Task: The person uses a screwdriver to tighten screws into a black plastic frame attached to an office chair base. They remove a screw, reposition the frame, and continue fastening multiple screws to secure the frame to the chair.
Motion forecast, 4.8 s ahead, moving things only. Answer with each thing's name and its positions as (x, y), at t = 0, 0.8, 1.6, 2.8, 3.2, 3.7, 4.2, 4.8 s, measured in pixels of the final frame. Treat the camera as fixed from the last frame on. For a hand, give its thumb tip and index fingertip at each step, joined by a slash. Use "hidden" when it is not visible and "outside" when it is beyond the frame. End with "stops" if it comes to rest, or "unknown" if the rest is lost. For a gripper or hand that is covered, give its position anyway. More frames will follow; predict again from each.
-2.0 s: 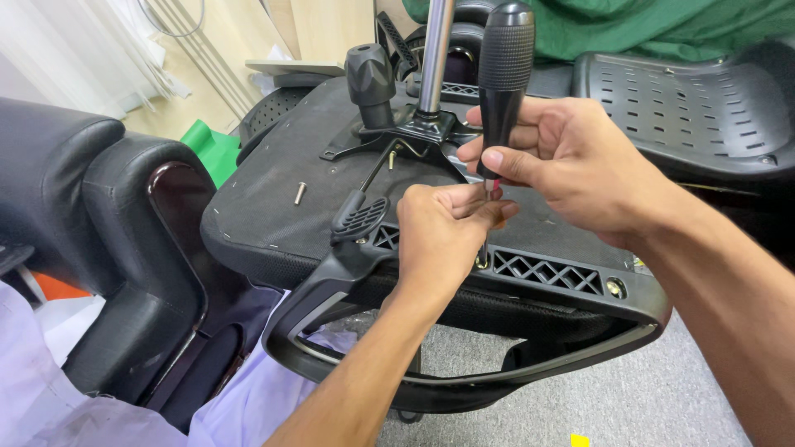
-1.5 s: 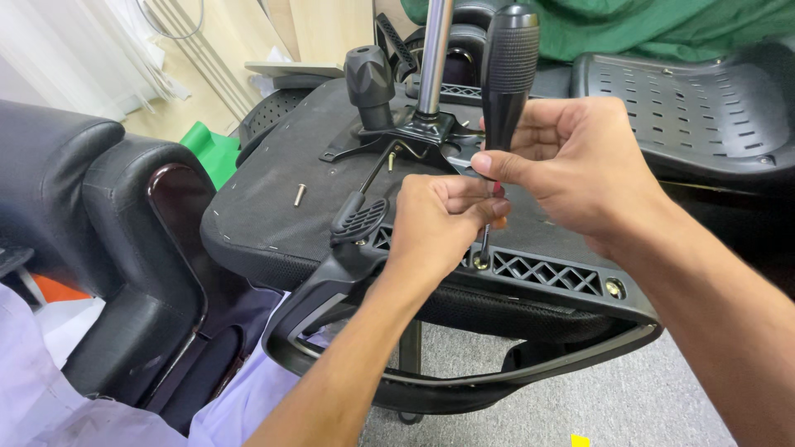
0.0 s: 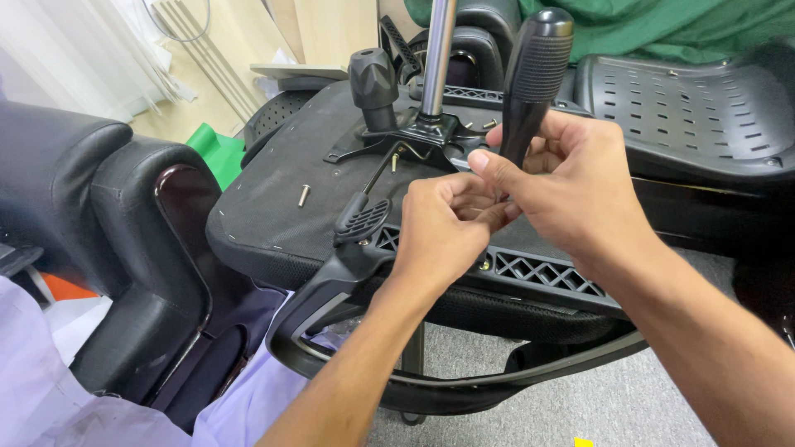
black-handled screwdriver: (523, 117) (499, 118) (495, 117) (494, 119) (477, 124) (488, 118) (482, 120) (515, 120)
left hand: (510, 207)/(503, 209) (508, 216)/(504, 212) (510, 211)/(502, 197) (504, 204)/(506, 204) (502, 198)/(501, 192) (501, 200)/(506, 198) (503, 200)/(505, 203) (506, 204)/(511, 192)
right hand: (475, 157)/(485, 148) (465, 161)/(468, 147) (478, 162)/(463, 128) (468, 162)/(469, 154) (472, 160)/(445, 140) (462, 162)/(470, 159) (475, 163)/(450, 141) (471, 173)/(467, 142)

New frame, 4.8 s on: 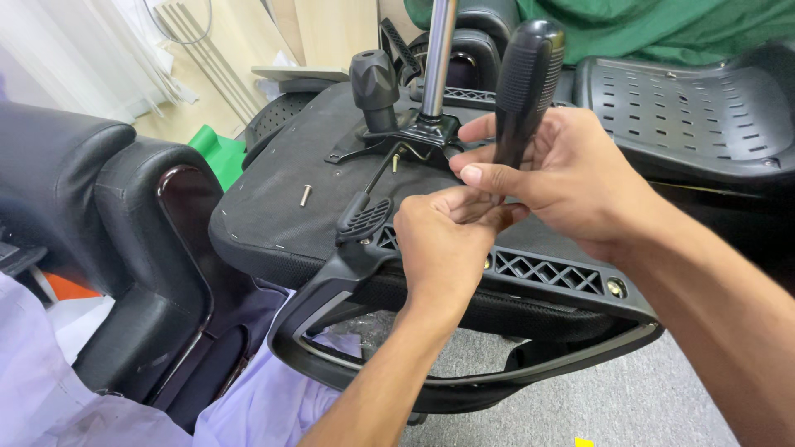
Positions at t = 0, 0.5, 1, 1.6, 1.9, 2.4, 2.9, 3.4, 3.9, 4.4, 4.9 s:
black-handled screwdriver: (517, 120) (517, 118) (496, 118) (516, 114) (507, 110) (508, 111) (509, 120) (531, 104) (523, 117) (520, 122) (504, 123)
left hand: (508, 204)/(513, 192) (502, 203)/(508, 188) (510, 200)/(505, 202) (513, 204)/(507, 210) (516, 187)/(524, 176) (525, 185)/(518, 178) (523, 195)/(492, 172) (511, 194)/(498, 152) (507, 198)/(490, 160) (508, 206)/(477, 164) (513, 195)/(507, 149)
right hand: (473, 173)/(469, 143) (469, 165)/(469, 137) (489, 164)/(470, 138) (486, 152)/(490, 139) (486, 153)/(485, 143) (498, 150)/(477, 127) (484, 161)/(477, 137) (500, 138)/(501, 114) (493, 153)/(489, 126) (499, 169)/(486, 128) (490, 166)/(480, 140)

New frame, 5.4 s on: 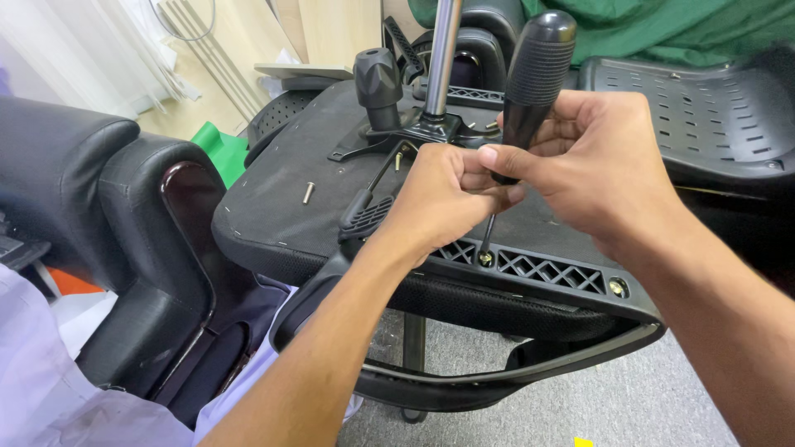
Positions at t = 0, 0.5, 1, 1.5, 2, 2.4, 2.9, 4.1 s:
black-handled screwdriver: (525, 114) (514, 116) (571, 100) (590, 103) (608, 101) (506, 119) (486, 115) (506, 108)
left hand: (514, 197)/(511, 200) (512, 195)/(510, 176) (487, 260)/(489, 243) (486, 268)/(474, 240) (512, 225)/(492, 187) (481, 208)/(487, 195) (483, 195)/(485, 179) (505, 209)/(499, 193)
right hand: (494, 156)/(503, 139) (497, 164)/(482, 128) (532, 125)/(539, 96) (547, 122)/(559, 97) (569, 105)/(581, 83) (477, 164)/(474, 119) (476, 244)/(488, 222) (486, 154)/(514, 133)

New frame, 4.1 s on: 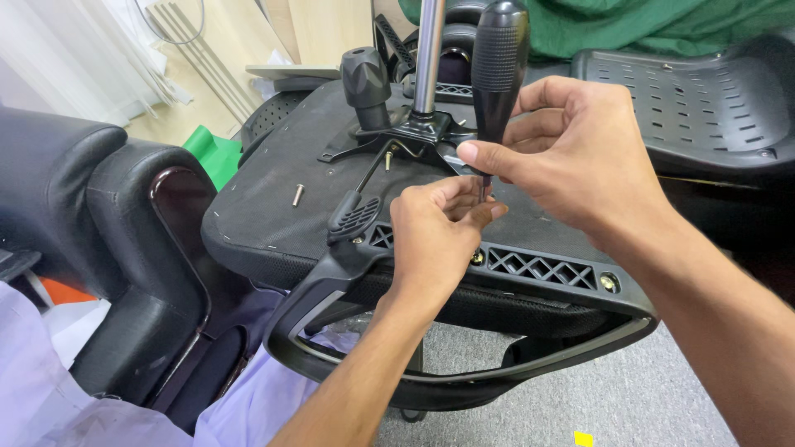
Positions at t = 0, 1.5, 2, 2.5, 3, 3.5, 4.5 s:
black-handled screwdriver: (493, 106) (508, 109) (479, 115) (512, 112) (515, 116) (494, 117) (481, 116)
left hand: (495, 207)/(490, 191) (502, 206)/(496, 200) (499, 202)/(487, 201) (501, 198)/(506, 192) (494, 204)/(496, 187) (500, 208)/(498, 200) (496, 209)/(488, 202)
right hand: (473, 152)/(501, 130) (471, 153)/(477, 135) (475, 160)/(447, 131) (479, 149)/(481, 124) (470, 160)/(476, 131) (481, 166)/(459, 125) (479, 160)/(444, 136)

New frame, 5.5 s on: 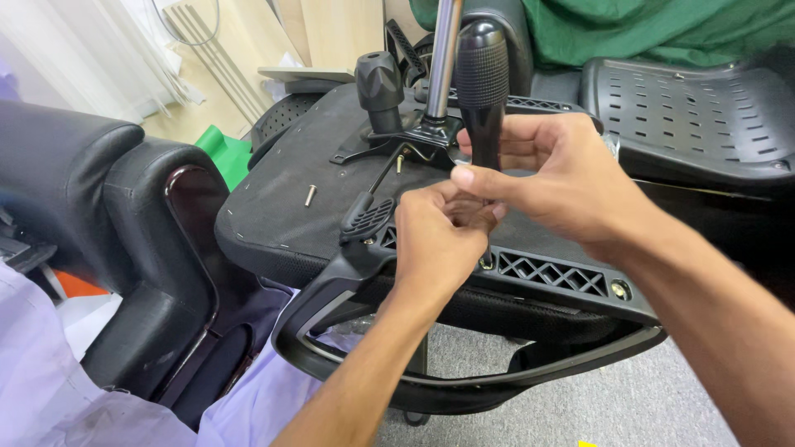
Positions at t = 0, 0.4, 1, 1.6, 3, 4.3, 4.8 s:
black-handled screwdriver: (483, 122) (483, 120) (499, 120) stops
left hand: (495, 211)/(488, 213) (505, 210)/(506, 212) (506, 201)/(510, 206) (507, 208)/(500, 190) (508, 200)/(505, 194) (509, 202)/(505, 197) (504, 206)/(501, 201)
right hand: (465, 179)/(460, 153) (474, 171)/(458, 153) (472, 160)/(470, 152) (471, 170)/(464, 145) (487, 164)/(468, 130) (471, 168)/(478, 137) (495, 160)/(469, 134)

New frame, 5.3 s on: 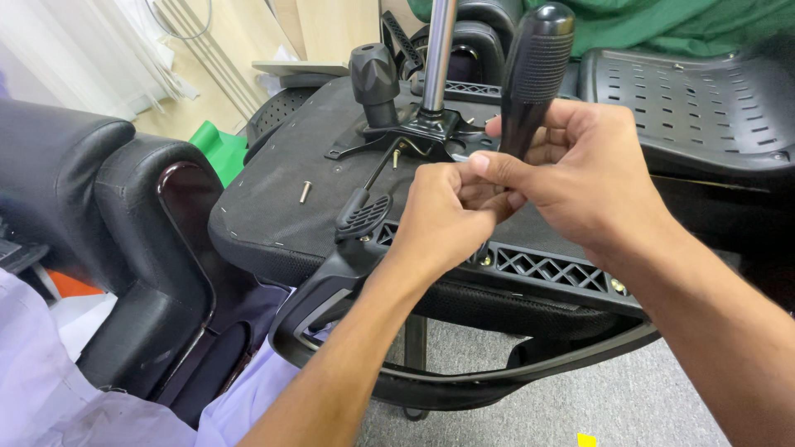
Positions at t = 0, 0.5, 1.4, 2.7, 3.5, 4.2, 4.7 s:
black-handled screwdriver: (523, 114) (496, 115) (491, 112) (506, 116) (452, 94) (442, 206) (433, 197)
left hand: (502, 203)/(520, 193) (515, 197)/(514, 187) (503, 195)/(502, 187) (504, 214)/(500, 211) (481, 179)/(474, 163) (447, 202)/(459, 184) (457, 194)/(462, 189)
right hand: (479, 158)/(488, 139) (489, 166)/(467, 133) (488, 155)/(459, 132) (475, 163)/(476, 134) (495, 215)/(496, 210) (487, 261)/(489, 259) (480, 258)/(492, 254)

